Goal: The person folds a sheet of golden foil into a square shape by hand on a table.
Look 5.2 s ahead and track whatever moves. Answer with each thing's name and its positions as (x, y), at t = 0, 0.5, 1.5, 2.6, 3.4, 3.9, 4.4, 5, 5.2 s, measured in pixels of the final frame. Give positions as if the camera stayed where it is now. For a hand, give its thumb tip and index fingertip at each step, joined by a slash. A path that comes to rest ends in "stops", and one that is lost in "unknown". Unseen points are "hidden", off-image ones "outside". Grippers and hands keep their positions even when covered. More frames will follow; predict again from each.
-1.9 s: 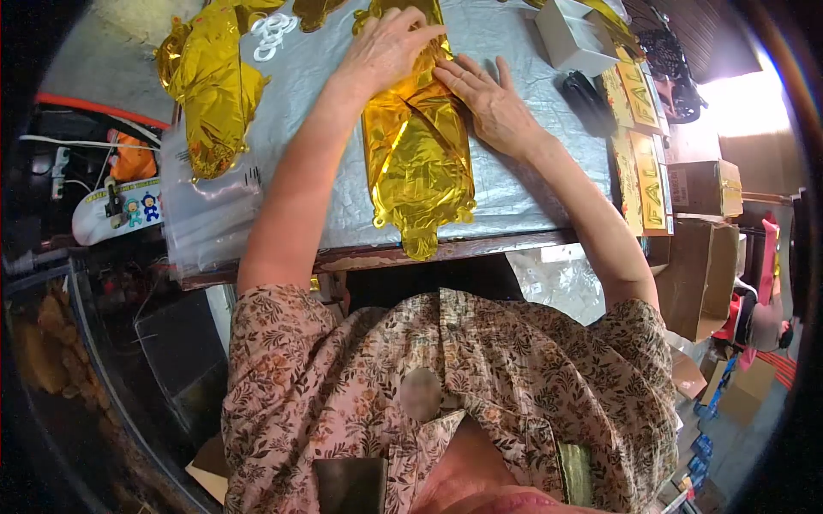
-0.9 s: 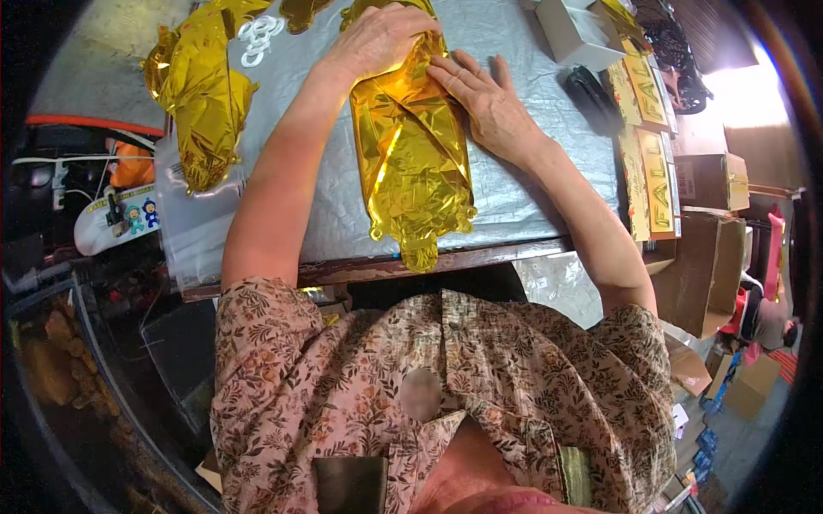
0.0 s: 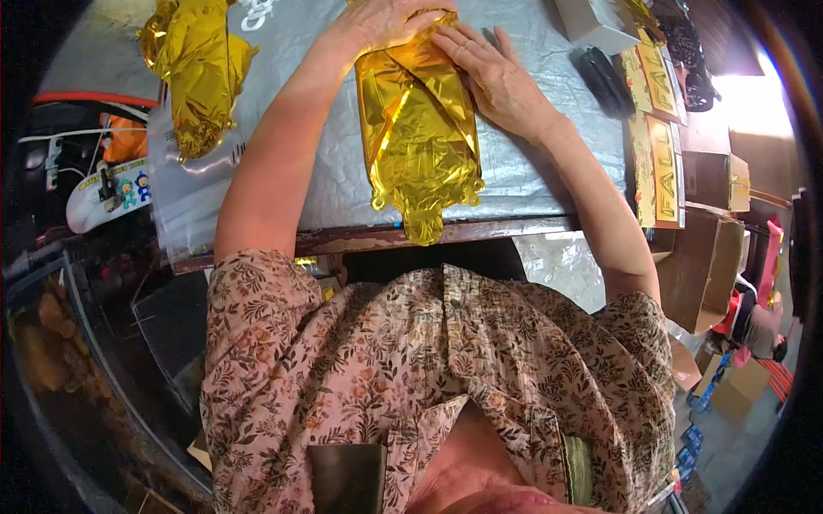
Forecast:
golden foil balloon sheet: (417, 100) (409, 100) (412, 101) (415, 103) (411, 95) (411, 94) (412, 95) (413, 89) (400, 85)
left hand: (437, 15)/(447, 6) (436, 15)/(448, 8) (431, 16)/(446, 8) (433, 16)/(447, 9) (436, 10)/outside (432, 3)/outside (436, 28)/(446, 14) stops
right hand: (460, 72)/(437, 35) (427, 143)/(414, 77) (460, 142)/(447, 85) (450, 109)/(428, 71) (454, 97)/(442, 55) (453, 96)/(442, 54) (458, 94)/(445, 53) (456, 104)/(437, 89) (409, 124)/(385, 105)

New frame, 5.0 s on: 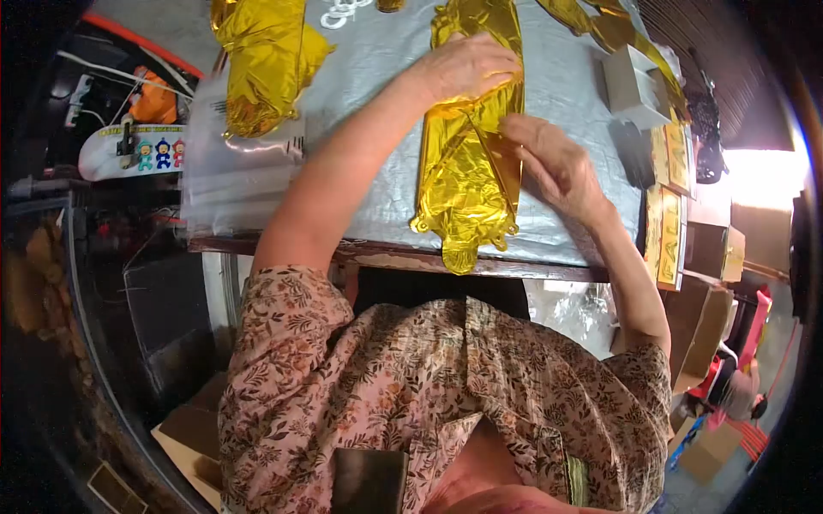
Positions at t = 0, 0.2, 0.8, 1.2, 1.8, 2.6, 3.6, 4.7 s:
left hand: (510, 82)/(516, 70) (510, 81)/(515, 70) (511, 78)/(516, 71) (511, 83)/(515, 69) (504, 75)/(518, 62) (447, 66)/(437, 13) (435, 62)/(428, 30) (431, 48)/(420, 11)
right hand: (520, 154)/(506, 137) (474, 162)/(456, 139) (486, 170)/(464, 149) (441, 270)/(402, 236) (523, 52)/(516, 29) (505, 47)/(506, 28) (500, 50)/(501, 29) (491, 52)/(489, 29)

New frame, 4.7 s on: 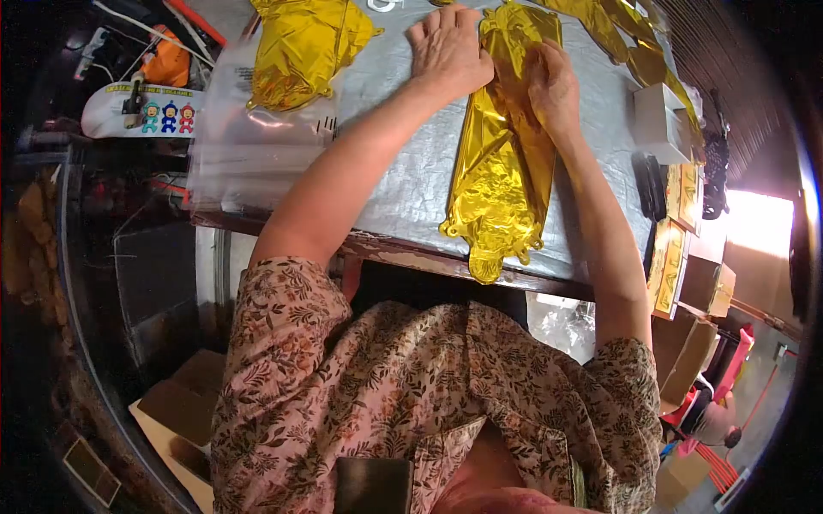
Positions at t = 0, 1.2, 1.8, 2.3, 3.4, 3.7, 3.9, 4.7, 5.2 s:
left hand: (479, 51)/(474, 12) (475, 45)/(469, 11) (469, 42)/(466, 10) (485, 23)/(490, 6) (529, 46)/(538, 47) (538, 68)/(539, 58) (539, 81)/(544, 66) (538, 72)/(547, 63) (534, 89)/(553, 80)
right hand: (535, 66)/(537, 43) (537, 64)/(536, 42) (532, 60)/(535, 42) (517, 58)/(537, 42) (521, 75)/(551, 46) (487, 129)/(498, 79) (461, 195)/(454, 121) (520, 160)/(532, 112) (548, 146)/(550, 119)

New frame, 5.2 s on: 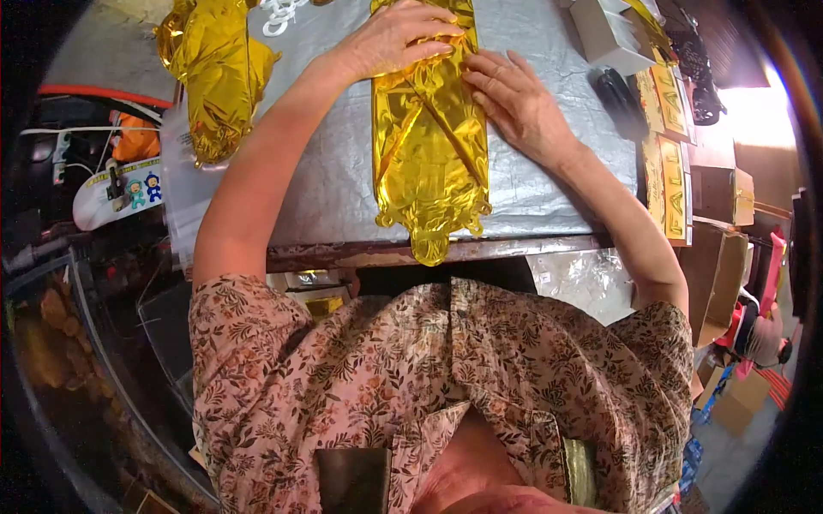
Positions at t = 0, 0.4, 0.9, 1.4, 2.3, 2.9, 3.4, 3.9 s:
golden foil balloon sheet: (430, 111) (431, 105) (435, 103) (423, 39) (422, 34) (419, 29) stops
left hand: (442, 45)/(460, 27) (387, 56)/(404, 33) (406, 104)/(437, 72) (411, 78)/(410, 55) (395, 71)/(382, 65) (379, 61)/(369, 60) (381, 62)/(365, 69) (376, 64)/(362, 44)
right hand: (477, 97)/(468, 69) (489, 83)/(474, 68) (492, 80)/(471, 64) (478, 69)/(474, 56) (475, 61)/(473, 50) (482, 63)/(480, 60) (477, 64)/(482, 66) (476, 65)/(486, 69)

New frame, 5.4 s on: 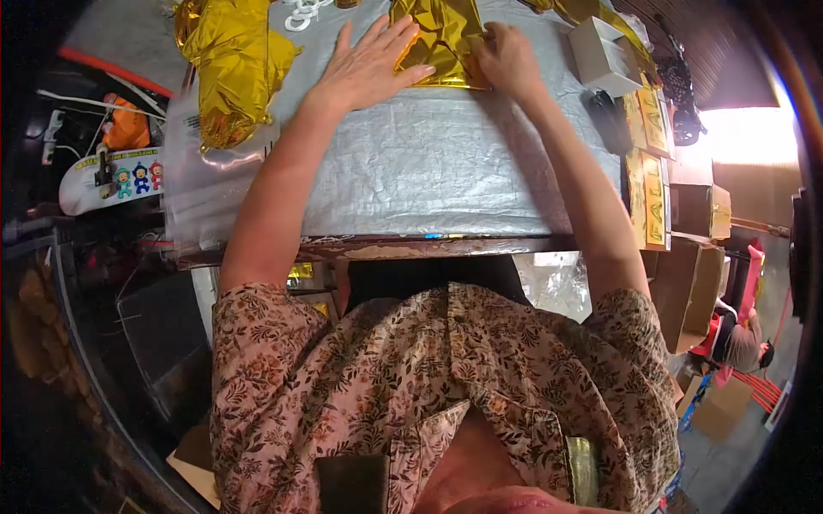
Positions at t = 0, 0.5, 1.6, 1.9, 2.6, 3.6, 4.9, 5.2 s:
golden foil balloon sheet: (442, 45) (444, 47) (452, 130) (452, 132) (453, 138) (455, 136) (447, 103) (446, 101)
left hand: (426, 74)/(410, 26) (423, 73)/(409, 21) (393, 120)/(412, 59) (398, 127)/(433, 103) (405, 144)/(436, 128) (403, 150)/(423, 144) (417, 141)/(392, 137) (418, 139)/(392, 136)
right hand: (474, 36)/(485, 30) (468, 15)/(482, 21) (507, 135)/(500, 126) (506, 139)/(497, 126) (508, 138)/(496, 124) (504, 140)/(501, 130) (498, 140)/(501, 126) (498, 136)/(503, 128)

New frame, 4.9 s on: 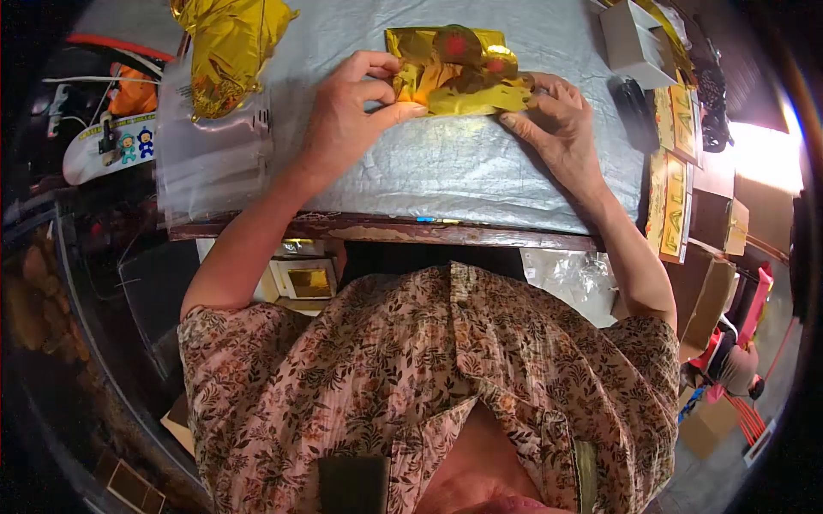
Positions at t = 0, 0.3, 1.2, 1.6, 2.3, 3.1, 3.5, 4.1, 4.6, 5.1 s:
golden foil balloon sheet: (453, 73) (451, 71) (451, 74) (450, 73) (456, 74) (459, 75) (460, 74) (476, 104) (460, 107) (456, 95)
right hand: (509, 119)/(514, 104) (510, 115)/(516, 106) (508, 112)/(517, 113) (506, 108)/(513, 112) (506, 107)/(518, 112) (506, 102)/(519, 100) (510, 106)/(512, 102) (496, 156)/(500, 146) (497, 156)/(501, 137) (493, 140)/(496, 135)

